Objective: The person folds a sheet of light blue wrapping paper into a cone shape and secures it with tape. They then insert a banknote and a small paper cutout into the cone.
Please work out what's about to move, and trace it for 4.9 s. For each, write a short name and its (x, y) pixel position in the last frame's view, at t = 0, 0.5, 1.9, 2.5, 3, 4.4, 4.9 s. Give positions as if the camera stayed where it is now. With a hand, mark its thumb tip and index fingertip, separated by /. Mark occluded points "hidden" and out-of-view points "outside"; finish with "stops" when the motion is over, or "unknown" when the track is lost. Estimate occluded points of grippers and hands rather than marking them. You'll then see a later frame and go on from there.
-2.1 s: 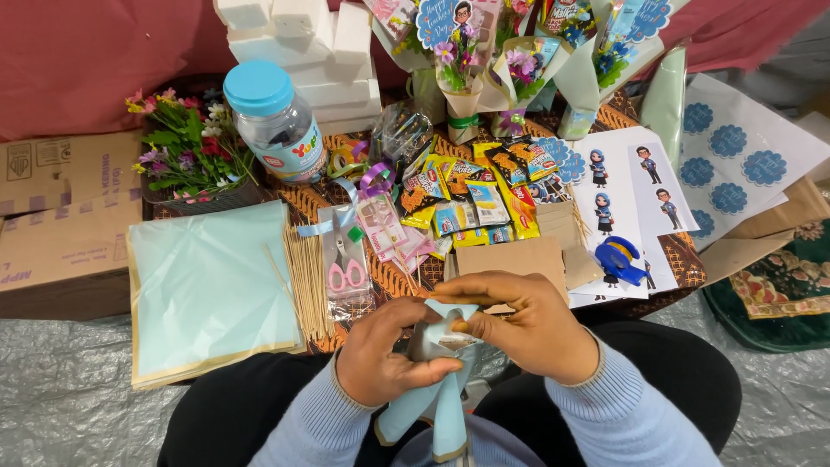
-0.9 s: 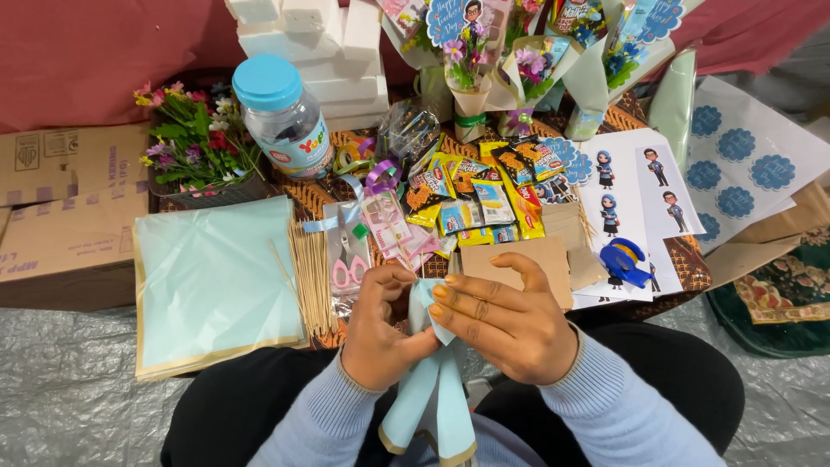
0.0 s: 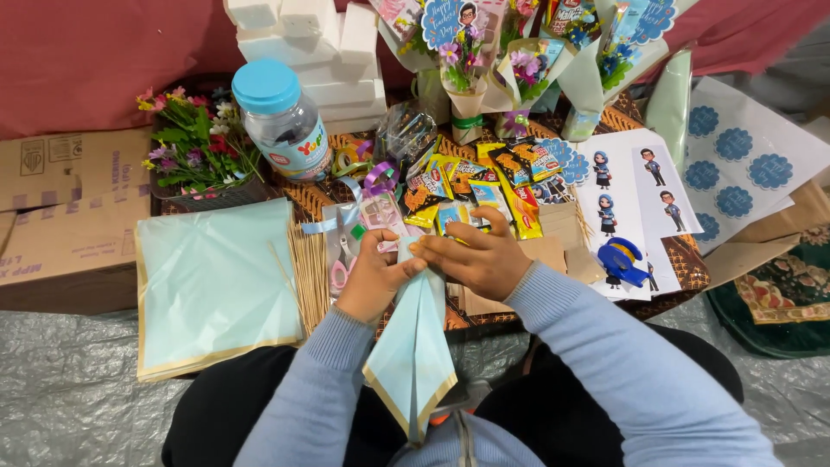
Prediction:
light blue gold-edged wrapping paper cone: (412, 337) (323, 228) (468, 213) (565, 220) (562, 218) (501, 209) (636, 171)
left hand: (422, 259)/(390, 238) (441, 279)/(398, 244) (485, 314)/(469, 292) (524, 328)/(514, 305) (523, 331)/(510, 305) (519, 289)/(505, 273) (649, 256)/(639, 239)
right hand: (426, 255)/(426, 252) (425, 264)/(434, 236) (483, 317)/(478, 288) (523, 302)/(559, 273) (525, 293)/(564, 272) (668, 284)/(667, 273) (630, 287)/(629, 285)

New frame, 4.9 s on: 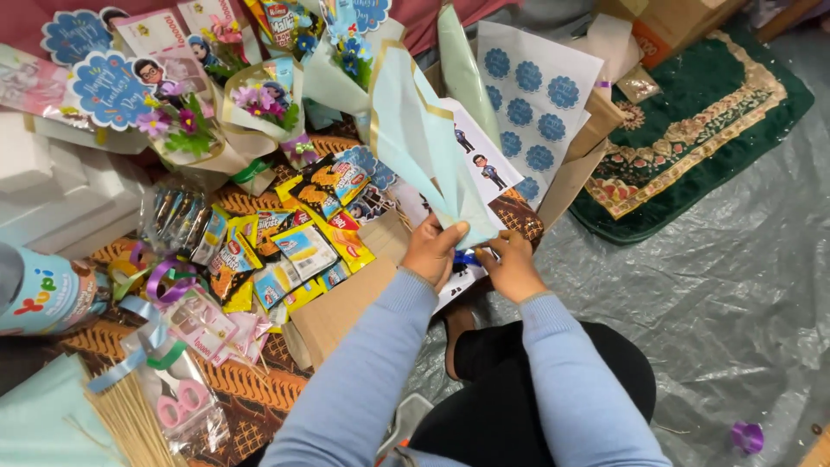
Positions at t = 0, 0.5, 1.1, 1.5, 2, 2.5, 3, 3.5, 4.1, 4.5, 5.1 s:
light blue gold-edged wrapping paper cone: (423, 149) (444, 146) (454, 144) (455, 145) (437, 142) (377, 241) (292, 305) (287, 316) (302, 307) (235, 313) (251, 309)
left hand: (471, 226)/(460, 210) (488, 233)/(476, 212) (493, 232)/(479, 214) (492, 230)/(478, 213) (483, 227)/(470, 211) (387, 374)/(361, 330) (332, 436)/(313, 391) (324, 445)/(309, 396) (326, 432)/(308, 393) (313, 426)/(281, 397) (321, 435)/(294, 402)
right hand: (479, 253)/(480, 249) (461, 258)/(485, 231) (489, 267)/(494, 274) (490, 269)/(492, 266) (529, 246)/(560, 204) (401, 344)/(390, 317) (300, 421)/(232, 402) (285, 447)/(219, 401) (263, 407)/(310, 337) (299, 432)/(348, 334) (300, 417)/(345, 325)

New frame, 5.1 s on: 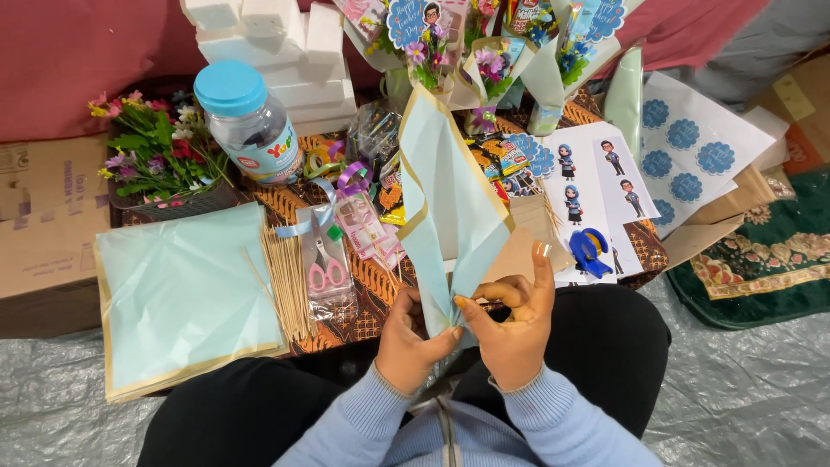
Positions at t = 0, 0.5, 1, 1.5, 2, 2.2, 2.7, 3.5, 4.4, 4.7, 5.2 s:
light blue gold-edged wrapping paper cone: (449, 210) (468, 234) (497, 243) (497, 249) (511, 269) (515, 261) (472, 231) (407, 215) (356, 243) (343, 248) (347, 256)
left hand: (454, 334)/(434, 301) (459, 344)/(446, 305) (460, 350)/(445, 306) (457, 353)/(448, 311) (449, 363)/(444, 321) (445, 359)/(445, 322) (445, 338)/(440, 300) (432, 320)/(418, 283) (429, 329)/(417, 287) (437, 335)/(422, 292) (437, 327)/(421, 292)
right hand: (460, 306)/(535, 247) (506, 275)/(556, 224) (514, 309)/(554, 214) (566, 251)/(666, 196) (512, 310)/(501, 246) (552, 247)/(565, 185) (546, 286)/(658, 223) (485, 311)/(538, 252) (452, 332)/(504, 238) (459, 331)/(536, 242) (460, 325)/(526, 226)

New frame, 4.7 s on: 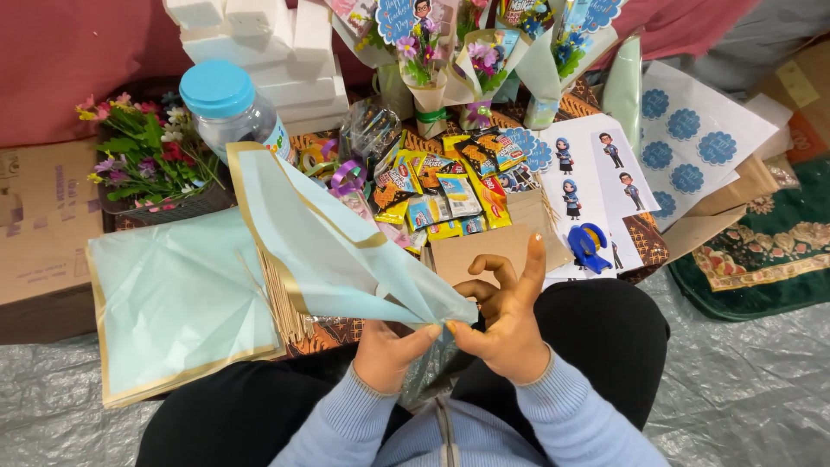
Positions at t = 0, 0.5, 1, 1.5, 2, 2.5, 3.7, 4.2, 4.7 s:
light blue gold-edged wrapping paper cone: (337, 246) (341, 254) (321, 259) (325, 266) (324, 268) (321, 272) (350, 252) (347, 253) (309, 287)
left hand: (433, 333)/(418, 290) (432, 326)/(417, 290) (419, 311)/(391, 278) (412, 306)/(398, 278) (410, 306)/(396, 278) (408, 305)/(387, 280) (439, 335)/(414, 289) (433, 330)/(411, 290) (404, 301)/(386, 276)
right hand: (455, 329)/(533, 240) (456, 323)/(523, 223) (481, 286)/(466, 285) (432, 314)/(424, 313) (428, 309)/(423, 305) (436, 315)/(428, 305) (450, 330)/(476, 210) (446, 328)/(471, 210) (439, 308)/(427, 309)

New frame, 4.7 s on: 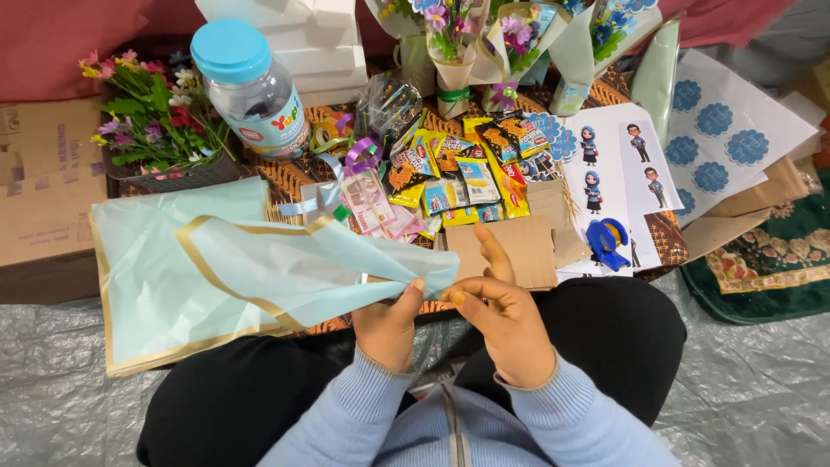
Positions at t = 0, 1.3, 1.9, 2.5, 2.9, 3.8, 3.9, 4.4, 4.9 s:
light blue gold-edged wrapping paper cone: (318, 270) (310, 276) (310, 276) (309, 278) (312, 279) (331, 257) (327, 247) (350, 214) (391, 203)
left hand: (415, 290)/(397, 263) (418, 282)/(390, 256) (422, 284)/(394, 257) (427, 288)/(401, 262) (431, 295)/(404, 263) (455, 311)/(425, 268) (452, 308)/(427, 267) (440, 319)/(417, 270) (444, 324)/(425, 279)
right hand: (455, 301)/(442, 301) (415, 288)/(418, 281) (417, 288)/(422, 279) (426, 289)/(429, 279) (430, 293)/(463, 237) (442, 286)/(475, 234) (443, 289)/(477, 234) (445, 296)/(462, 238) (447, 301)/(464, 239)

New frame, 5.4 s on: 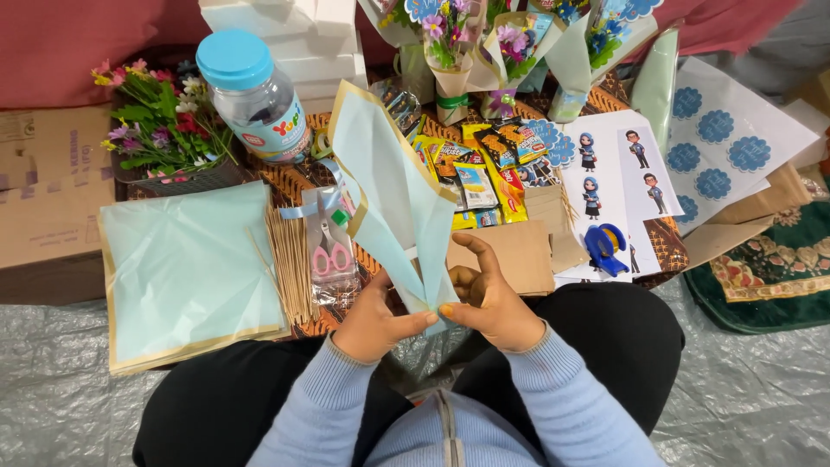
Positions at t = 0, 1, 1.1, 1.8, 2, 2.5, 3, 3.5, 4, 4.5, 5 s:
light blue gold-edged wrapping paper cone: (399, 210) (391, 234) (387, 230) (333, 234) (209, 237) (256, 202) (347, 198) (342, 206) (362, 228) (110, 232) (170, 201)
left hand: (437, 320)/(420, 275) (409, 317)/(384, 280) (406, 320)/(387, 290) (360, 321)/(347, 289) (274, 330)/(255, 298) (286, 281)/(251, 252) (330, 284)/(319, 244) (340, 295)/(334, 263) (344, 316)/(346, 288) (222, 290)/(198, 255) (258, 260)/(238, 238)
right hand: (442, 308)/(455, 233) (418, 314)/(424, 251) (426, 309)/(445, 232) (482, 236)/(482, 219) (449, 250)/(457, 252) (366, 269)/(357, 258) (335, 272)/(324, 242) (336, 277)/(325, 251) (390, 215)/(388, 208) (414, 220)/(407, 206) (335, 143)/(332, 134)

